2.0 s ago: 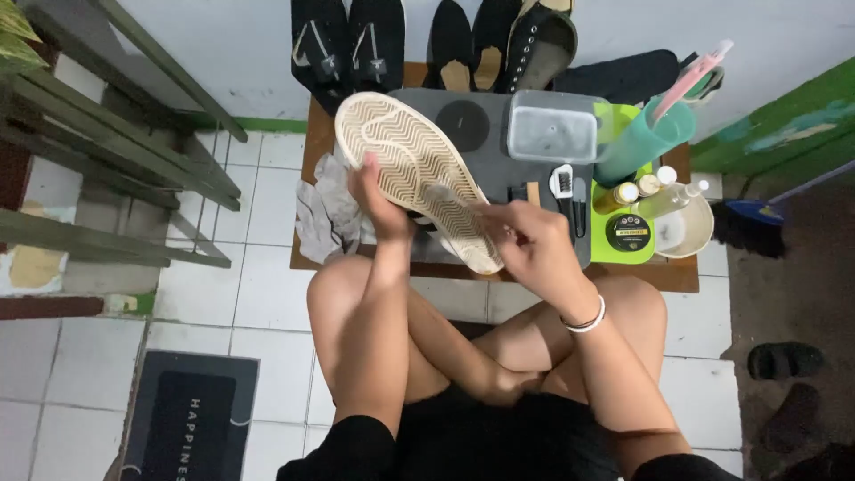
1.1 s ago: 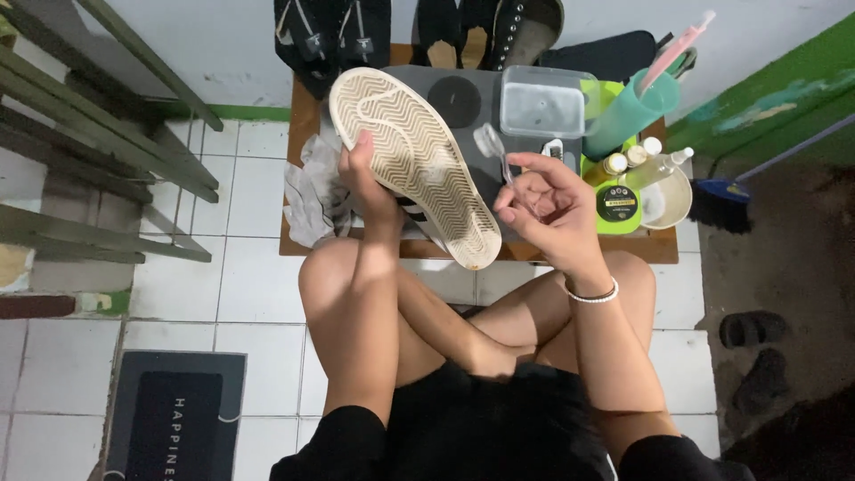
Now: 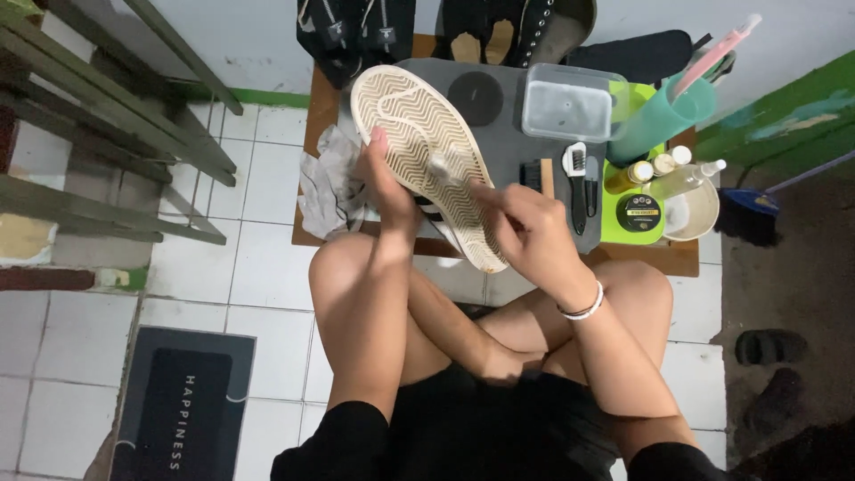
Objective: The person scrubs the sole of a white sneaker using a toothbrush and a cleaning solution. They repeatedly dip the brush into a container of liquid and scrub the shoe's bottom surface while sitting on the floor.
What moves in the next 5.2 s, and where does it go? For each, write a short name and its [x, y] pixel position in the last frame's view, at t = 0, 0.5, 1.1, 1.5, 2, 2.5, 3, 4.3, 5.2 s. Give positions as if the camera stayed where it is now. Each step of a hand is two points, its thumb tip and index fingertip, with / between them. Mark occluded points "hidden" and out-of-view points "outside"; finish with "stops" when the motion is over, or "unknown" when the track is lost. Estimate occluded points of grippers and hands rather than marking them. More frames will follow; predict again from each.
white sneaker with black stripes: [430, 163] [431, 161] [430, 156] [430, 157] [433, 157] [431, 159] [435, 158] [447, 164] [454, 171]
clear toothbrush: [473, 188] [484, 172] [464, 197] [474, 189] [482, 196] [480, 195] [488, 198] [481, 180] [490, 154]
left hand: [375, 131]/[385, 117] [371, 132]/[384, 124] [373, 127]/[390, 126] [373, 122]/[393, 124] [375, 125]/[393, 120] [372, 124]/[388, 118] [377, 115]/[391, 114] [387, 113]/[411, 118] [392, 115]/[416, 125]
right hand: [494, 200]/[472, 194] [500, 190]/[485, 183] [484, 212]/[463, 202] [502, 203]/[478, 206] [506, 212]/[487, 224] [507, 213]/[485, 214] [516, 210]/[490, 206] [510, 197]/[486, 188] [513, 166]/[489, 152]

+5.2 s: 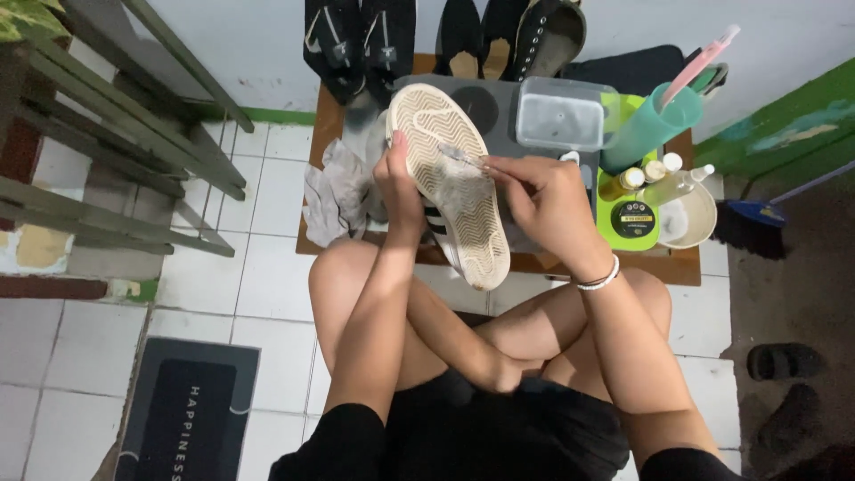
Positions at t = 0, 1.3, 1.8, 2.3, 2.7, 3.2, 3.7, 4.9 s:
white sneaker with black stripes: [453, 183] [446, 179] [424, 164] [432, 174] [443, 188] [449, 181] [437, 174] [435, 176]
clear toothbrush: [485, 166] [468, 183] [557, 121] [557, 115] [570, 117] [502, 154] [490, 175] [491, 166]
left hand: [393, 130]/[417, 139] [391, 124]/[422, 138] [348, 106]/[384, 104] [368, 115]/[392, 115] [388, 120]/[407, 125] [400, 118]/[422, 135] [381, 105]/[408, 118] [382, 104]/[404, 113]
right hand: [507, 177]/[484, 164] [476, 190]/[466, 184] [563, 144]/[562, 124] [558, 123]/[553, 118] [575, 138]/[570, 118] [516, 167]/[501, 163] [507, 191]/[490, 187] [511, 184]/[493, 167]

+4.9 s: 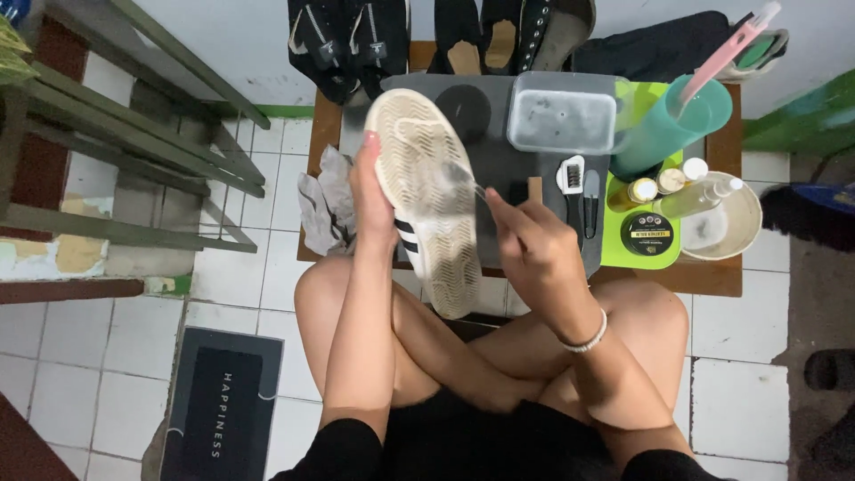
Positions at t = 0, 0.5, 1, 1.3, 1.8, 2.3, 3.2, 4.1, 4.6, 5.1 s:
white sneaker with black stripes: [430, 199] [447, 209] [430, 200] [434, 194] [437, 204] [430, 199] [418, 192] [431, 195] [422, 195] [419, 192]
clear toothbrush: [482, 194] [496, 169] [475, 188] [474, 188] [467, 183] [456, 199] [452, 194] [448, 159] [438, 168] [448, 190]
left hand: [368, 129]/[395, 134] [399, 146]/[420, 165] [371, 138]/[404, 144] [374, 136]/[407, 152] [381, 148]/[409, 175] [362, 136]/[401, 135] [346, 128]/[392, 137] [365, 136]/[404, 147] [351, 132]/[394, 133] [353, 128]/[400, 142]
right hand: [505, 213]/[485, 195] [516, 195]/[496, 166] [499, 218]/[472, 190] [494, 221]/[472, 189] [489, 210]/[462, 183] [483, 225]/[451, 205] [477, 223]/[445, 195] [479, 185]/[444, 158] [464, 190]/[431, 166] [467, 216]/[440, 194]

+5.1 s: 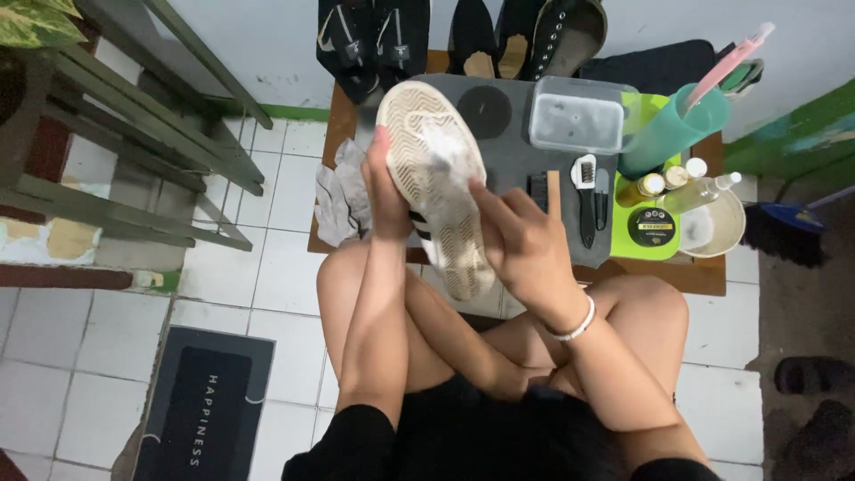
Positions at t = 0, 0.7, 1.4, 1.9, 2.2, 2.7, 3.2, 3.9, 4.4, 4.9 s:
white sneaker with black stripes: [438, 187] [456, 190] [462, 192] [454, 188] [448, 188] [436, 180] [451, 190] [475, 200] [476, 212] [478, 221]
clear toothbrush: [472, 183] [475, 172] [465, 181] [456, 212] [459, 211] [533, 151] [582, 126] [508, 134] [496, 143] [505, 143]
left hand: [381, 122]/[422, 139] [404, 131]/[431, 161] [407, 138]/[440, 157] [417, 141]/[408, 124] [386, 133]/[425, 145] [362, 100]/[392, 106] [381, 111]/[422, 118] [421, 115]/[454, 138] [433, 120]/[465, 150] [447, 128]/[470, 150]
right hand: [489, 208]/[464, 186] [488, 199]/[465, 177] [478, 208]/[458, 184] [473, 235]/[452, 217] [477, 235]/[451, 216] [544, 177]/[535, 177] [583, 136]/[579, 127] [521, 146]/[509, 130] [514, 153]/[497, 151] [522, 151]/[509, 155]

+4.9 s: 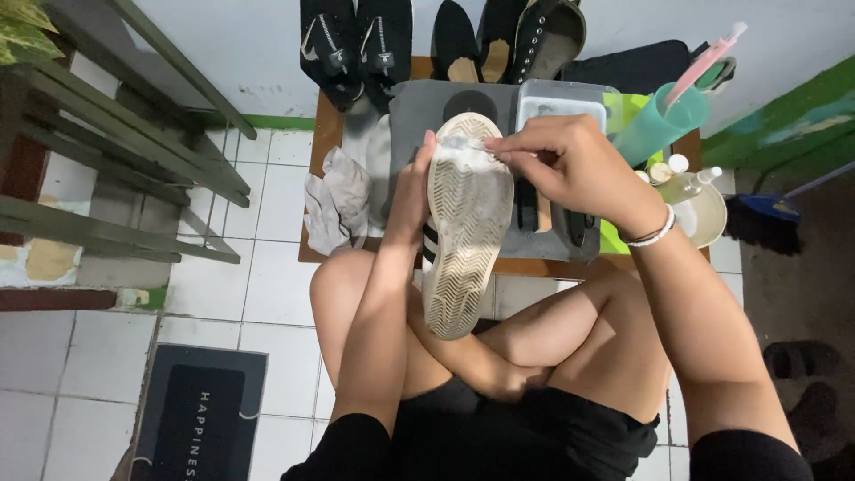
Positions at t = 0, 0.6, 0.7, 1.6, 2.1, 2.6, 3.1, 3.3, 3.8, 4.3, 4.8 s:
white sneaker with black stripes: [466, 223] [464, 220] [465, 222] [466, 222] [466, 220] [463, 222] [462, 219] [459, 216] [458, 209] [449, 206] [448, 198]
clear toothbrush: [489, 144] [488, 167] [490, 179] [495, 190] [506, 189] [511, 174] [493, 210] [490, 211] [497, 204] [494, 212] [470, 227]
left hand: [431, 131]/[456, 152] [435, 123]/[467, 151] [437, 133]/[460, 160] [435, 133]/[460, 163] [434, 132]/[458, 162] [432, 127]/[460, 160] [426, 133]/[454, 161] [421, 125]/[450, 154] [412, 126]/[443, 164] [394, 138]/[424, 169] [383, 137]/[424, 152]
right hand: [506, 151]/[494, 156] [504, 175]/[485, 179] [508, 184]/[491, 191] [514, 196]/[496, 203] [525, 198]/[509, 203] [531, 183]/[516, 181] [505, 213]/[490, 216] [505, 214]/[492, 218] [521, 215]/[497, 218] [520, 230]/[496, 222] [484, 240]/[472, 234]

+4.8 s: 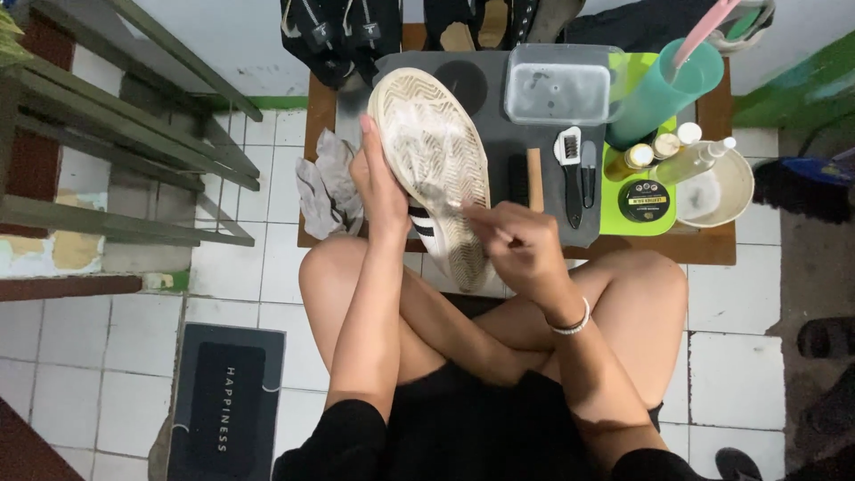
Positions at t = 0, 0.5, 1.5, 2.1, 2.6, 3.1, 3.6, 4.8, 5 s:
white sneaker with black stripes: [436, 176] [437, 178] [451, 187] [452, 180] [447, 180] [458, 182] [461, 186] [415, 170] [412, 165]
clear toothbrush: [461, 206] [477, 192] [489, 182] [503, 156] [499, 170] [508, 167] [489, 149] [570, 118] [588, 94]
left hand: [362, 118]/[408, 130] [362, 117]/[410, 136] [386, 132]/[425, 163] [382, 129]/[419, 163] [378, 119]/[416, 152] [399, 129]/[430, 159] [401, 130]/[430, 169] [333, 126]/[376, 138] [327, 122]/[368, 127]
right hand: [476, 219]/[463, 213] [494, 204]/[479, 199] [508, 202]/[485, 190] [512, 169]/[497, 179] [512, 181]/[502, 173] [520, 184]/[505, 181] [500, 165]/[489, 152] [582, 147]/[573, 124] [591, 106]/[591, 96]

